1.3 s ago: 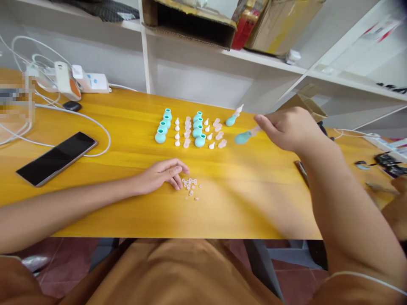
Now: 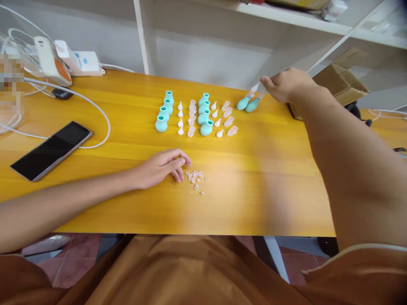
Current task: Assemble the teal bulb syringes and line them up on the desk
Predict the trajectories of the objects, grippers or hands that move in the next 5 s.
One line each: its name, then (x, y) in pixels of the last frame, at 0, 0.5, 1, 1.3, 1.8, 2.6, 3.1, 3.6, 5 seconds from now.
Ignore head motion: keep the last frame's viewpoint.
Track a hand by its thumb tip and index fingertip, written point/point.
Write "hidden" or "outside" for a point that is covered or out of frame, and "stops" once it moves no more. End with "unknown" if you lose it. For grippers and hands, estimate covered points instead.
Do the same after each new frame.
white cone nozzle tip: (219, 134) (219, 134) (219, 134) (219, 134) (219, 134) (210, 147) (196, 159) (192, 165) (188, 169)
small clear valve ring: hidden hidden hidden hidden hidden (187, 174) (188, 163) (189, 170) hidden
left hand: (188, 159)/(188, 166) (188, 159)/(188, 167) (188, 162)/(187, 171) (181, 172)/(188, 175) (178, 171)/(188, 175) (185, 173)/(186, 174) (188, 166)/(186, 162) (190, 172)/(188, 169) (191, 176)/(186, 167)

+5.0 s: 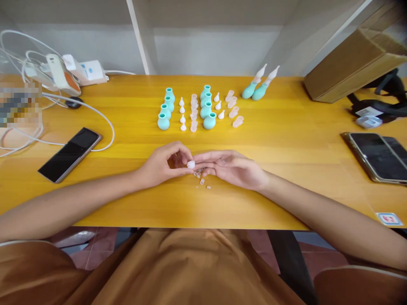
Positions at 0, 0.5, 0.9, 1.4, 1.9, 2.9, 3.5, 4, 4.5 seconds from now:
left hand: (194, 171)/(189, 162) (195, 177)/(190, 165) (196, 176)/(190, 165) (194, 174)/(190, 165) (195, 174)/(189, 160) (192, 165)/(192, 164) (189, 164)/(189, 162) (188, 164)/(188, 161) (188, 160)/(186, 160)
right hand: (216, 164)/(195, 161) (215, 169)/(195, 164) (215, 169)/(196, 164) (216, 170)/(196, 163) (216, 170)/(196, 161) (220, 148)/(217, 152) (223, 151)/(221, 149) (264, 112)/(258, 122) (243, 115)/(244, 108)

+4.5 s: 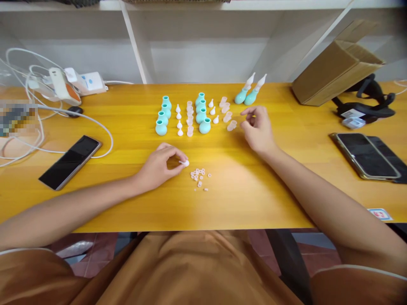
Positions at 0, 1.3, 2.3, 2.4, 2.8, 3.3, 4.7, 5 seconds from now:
white cone nozzle tip: (185, 163) hidden (181, 174) stops
translucent connector tube: (232, 125) (210, 168) (194, 175) (193, 174) stops
left hand: (186, 164)/(183, 164) (193, 182)/(196, 165) (192, 182)/(195, 172) (192, 181)/(195, 171) (193, 181)/(196, 169) (191, 176)/(192, 170) (191, 176)/(186, 177) (191, 178)/(187, 178)
right hand: (237, 120)/(238, 114) (200, 185)/(201, 167) (204, 175)/(202, 169) (203, 175)/(201, 170) (203, 174)/(201, 172) (202, 172)/(203, 169) (203, 177)/(194, 168) (205, 178)/(195, 168)

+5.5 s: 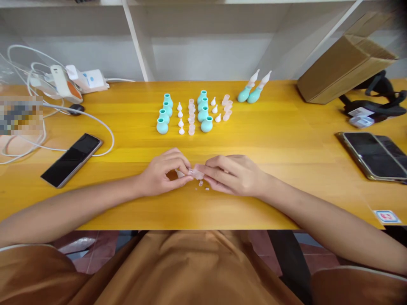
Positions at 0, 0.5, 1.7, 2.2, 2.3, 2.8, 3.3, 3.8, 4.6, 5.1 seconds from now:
white cone nozzle tip: (180, 175) (180, 175) hidden (182, 172) (183, 172) (187, 165) (189, 173) (190, 167) (192, 169) (193, 171)
translucent connector tube: (197, 172) (196, 172) (197, 172) (203, 164) (201, 165) (201, 158) (203, 160) (203, 165) (203, 168) (200, 171)
left hand: (191, 179)/(188, 178) (193, 178)/(189, 177) (190, 175)/(193, 174) (177, 176)/(184, 173) (178, 175)/(185, 172) (187, 168)/(188, 164) (188, 179)/(195, 173) (189, 170)/(196, 164) (192, 172)/(191, 167) (194, 175)/(186, 172)
right hand: (206, 178)/(197, 169) (206, 175)/(198, 167) (194, 179)/(188, 166) (201, 169)/(197, 162) (200, 170)/(198, 164) (203, 160)/(200, 152) (202, 164)/(201, 154) (199, 174)/(200, 154) (199, 176)/(198, 164) (206, 178)/(195, 180)

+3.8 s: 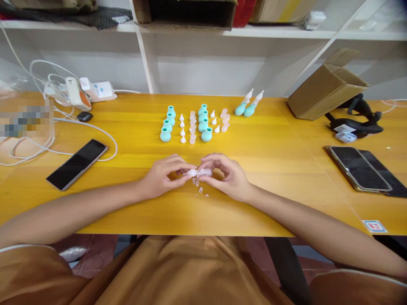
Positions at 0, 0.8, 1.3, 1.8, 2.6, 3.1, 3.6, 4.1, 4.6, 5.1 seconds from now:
white cone nozzle tip: (192, 173) (194, 175) (195, 177) (193, 176) (193, 177) (193, 178) (192, 178) (188, 175) (184, 165) (183, 164)
translucent connector tube: (204, 172) (205, 174) (201, 177) (204, 176) (203, 177) (203, 178) (202, 177) (200, 175) (195, 164) (193, 164)
small clear valve ring: hidden (202, 173) (202, 175) (202, 176) (200, 177) (200, 177) (200, 177) (198, 175) (192, 163) (190, 162)
left hand: (192, 176)/(198, 170) (194, 178)/(193, 174) (196, 181)/(188, 178) (193, 180)/(189, 177) (192, 181)/(188, 182) (192, 183)/(187, 183) (192, 182)/(187, 182) (193, 180)/(190, 175) (190, 169)/(184, 165) (188, 167)/(183, 164)
right hand: (200, 180)/(202, 161) (200, 182)/(200, 170) (206, 184)/(197, 186) (201, 183)/(198, 175) (198, 185)/(198, 175) (198, 186)/(199, 176) (198, 185)/(199, 176) (198, 190)/(197, 170) (210, 150)/(202, 139) (213, 148)/(207, 141)

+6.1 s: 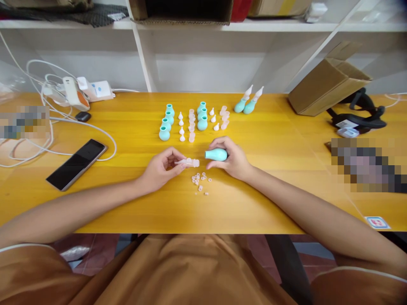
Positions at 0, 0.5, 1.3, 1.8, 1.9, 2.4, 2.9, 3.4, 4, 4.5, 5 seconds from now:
white cone nozzle tip: (182, 162) (187, 167) (188, 173) (185, 169) (185, 169) (185, 169) (185, 173) (184, 173) (183, 166) (182, 159) outside
translucent connector tube: (193, 163) (197, 166) (198, 173) (197, 170) (196, 170) (196, 171) (196, 173) (195, 172) (193, 167) (188, 163) (303, 29)
teal rubber bulb: (217, 155) (216, 166) (214, 174) (213, 172) (214, 172) (213, 173) (211, 176) (211, 174) (209, 170) (195, 165) (280, 59)
small clear valve ring: (189, 160) (194, 164) (194, 169) (195, 168) (195, 169) (194, 168) (193, 169) (193, 169) hidden hidden hidden
left hand: (188, 165)/(183, 163) (192, 171)/(186, 167) (194, 173)/(184, 175) (192, 178)/(182, 170) (192, 179)/(182, 170) (192, 176)/(184, 171) (193, 178)/(181, 175) (192, 180)/(182, 178) (190, 173)/(183, 167) (186, 166)/(185, 158) (181, 159)/(186, 153)
right hand: (205, 169)/(212, 148) (205, 185)/(203, 161) (203, 191)/(200, 168) (203, 188)/(199, 167) (202, 189)/(198, 167) (201, 189)/(199, 168) (200, 190)/(197, 167) (197, 189)/(195, 166) (216, 181)/(198, 158) (203, 186)/(192, 177) (282, 91)/(269, 72)

